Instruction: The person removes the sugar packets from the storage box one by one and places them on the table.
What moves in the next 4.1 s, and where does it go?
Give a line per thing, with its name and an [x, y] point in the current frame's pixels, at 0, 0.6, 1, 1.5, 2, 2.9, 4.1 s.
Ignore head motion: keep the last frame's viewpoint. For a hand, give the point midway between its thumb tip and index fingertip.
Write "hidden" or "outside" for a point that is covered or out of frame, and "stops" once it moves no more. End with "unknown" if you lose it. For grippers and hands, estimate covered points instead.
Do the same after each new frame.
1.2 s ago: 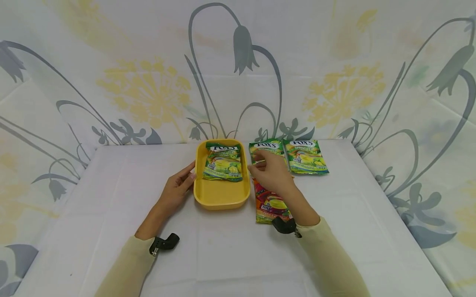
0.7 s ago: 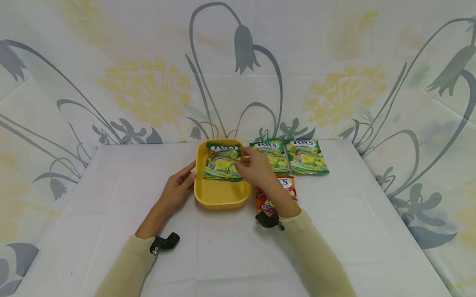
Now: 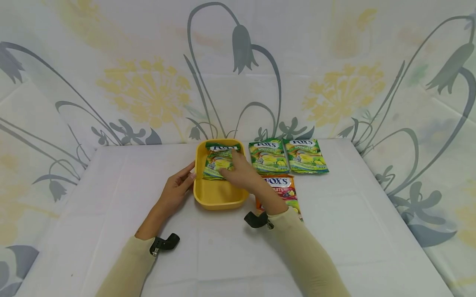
right hand: [228, 159] [225, 159] [227, 161] [230, 155] [227, 157] [230, 154] [245, 156]

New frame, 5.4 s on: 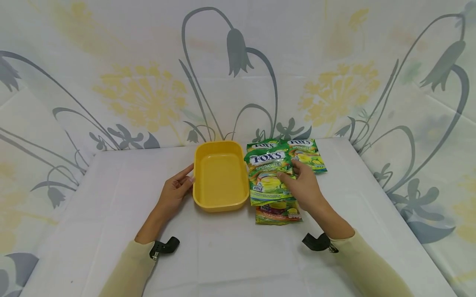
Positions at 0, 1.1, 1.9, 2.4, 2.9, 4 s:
green Fox's candy packet: [270, 175] [295, 183] [314, 188] [316, 191] stops
right hand: [287, 165] [308, 173] [326, 179] [328, 181] [329, 183] [330, 185]

